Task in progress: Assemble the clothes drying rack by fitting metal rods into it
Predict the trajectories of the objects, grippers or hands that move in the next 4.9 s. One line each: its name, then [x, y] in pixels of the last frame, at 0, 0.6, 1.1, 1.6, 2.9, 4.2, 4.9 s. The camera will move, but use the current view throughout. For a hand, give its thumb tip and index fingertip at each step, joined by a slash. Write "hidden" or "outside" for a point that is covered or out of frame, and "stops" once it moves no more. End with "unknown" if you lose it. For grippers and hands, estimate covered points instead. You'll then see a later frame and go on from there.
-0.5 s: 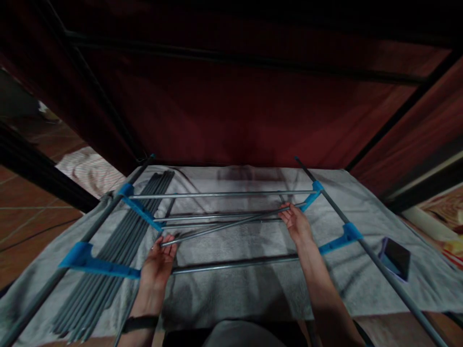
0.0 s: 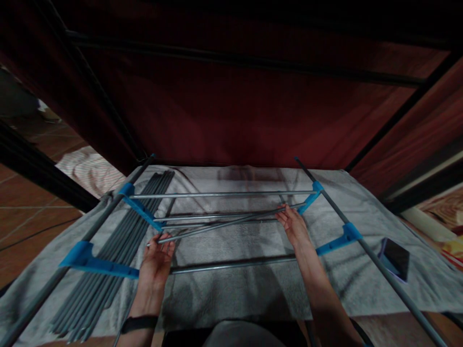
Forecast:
thin gray metal rod: [230, 223] [229, 222] [228, 222] [229, 221] [229, 216] [228, 212] [228, 211]
left hand: [156, 239]/[158, 237] [153, 234]/[155, 236] [154, 233]/[153, 229] [147, 236]/[151, 230] [149, 226]/[153, 222] [154, 218]/[148, 215] [155, 216]/[152, 216]
right hand: [285, 205]/[286, 208] [276, 214]/[279, 214] [269, 229]/[268, 230] [258, 245]/[253, 246] stops

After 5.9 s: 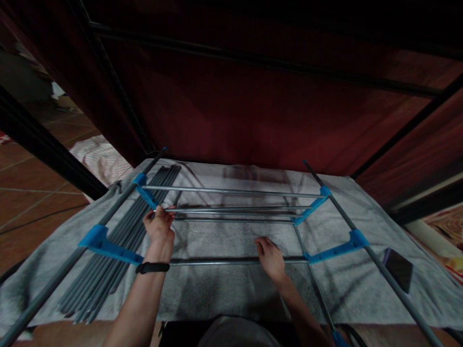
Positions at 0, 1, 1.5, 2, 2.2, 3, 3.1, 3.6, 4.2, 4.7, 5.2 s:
right hand: [261, 245]/[255, 245] [261, 245]/[255, 245] [261, 245]/[255, 245] [261, 245]/[255, 245] [261, 245]/[255, 245] [261, 245]/[254, 245] [261, 245]/[254, 245] [265, 240]/[261, 238] [304, 219]/[318, 210] [303, 217]/[318, 207] [299, 217]/[317, 206]

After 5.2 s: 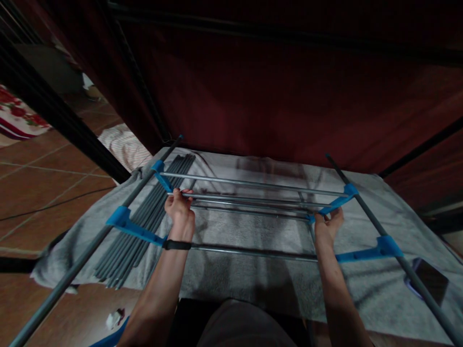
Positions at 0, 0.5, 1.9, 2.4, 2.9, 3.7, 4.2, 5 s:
thin gray metal rod: [247, 200] [248, 200] [240, 197] [240, 198] [238, 197] [243, 198] [246, 199] [247, 197]
right hand: [315, 214]/[337, 205] [315, 215]/[338, 207] [234, 201]/[225, 195] [213, 198]/[206, 196] [175, 195]/[174, 186] [170, 191]/[175, 189] [176, 191]/[175, 187] [176, 194]/[177, 190]

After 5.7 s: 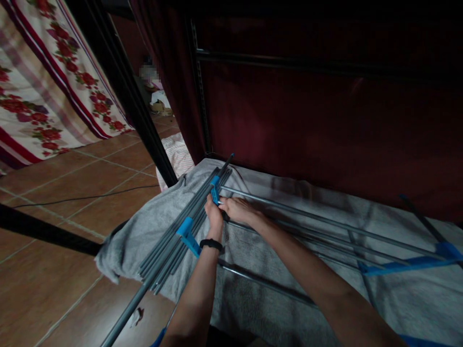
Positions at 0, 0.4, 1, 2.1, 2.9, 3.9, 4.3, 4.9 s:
left hand: [209, 191]/[214, 204] [208, 190]/[215, 203] [207, 200]/[220, 208] [208, 202]/[218, 214] stops
right hand: [220, 206]/[219, 205] [219, 206]/[220, 206] [249, 239]/[238, 226] [220, 213]/[223, 211] [217, 214]/[221, 211] [222, 215]/[220, 216] stops

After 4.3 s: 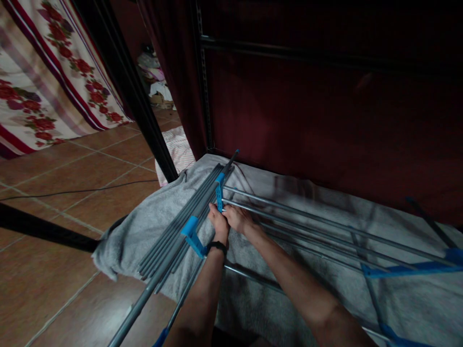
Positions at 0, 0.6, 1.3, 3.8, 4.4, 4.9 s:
gray drying rack frame with blue connectors: [289, 255] [290, 256] [294, 259] [297, 262] stops
left hand: [211, 202]/[220, 213] [211, 200]/[220, 212] [208, 188]/[217, 198] unknown
right hand: [223, 213]/[222, 213] [222, 212]/[222, 213] [255, 206]/[250, 193] [226, 191]/[225, 191] [260, 203]/[257, 201] [259, 202]/[255, 203]

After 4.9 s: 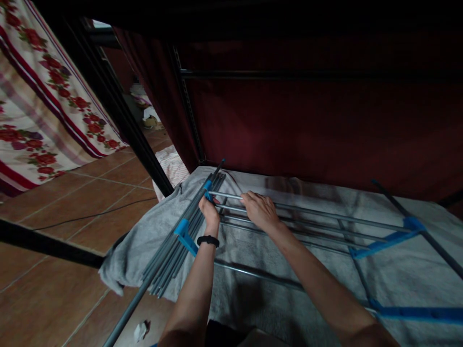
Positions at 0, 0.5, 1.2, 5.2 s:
right hand: [242, 201]/[241, 203] [241, 201]/[240, 200] [277, 209]/[273, 200] [284, 222]/[283, 218]

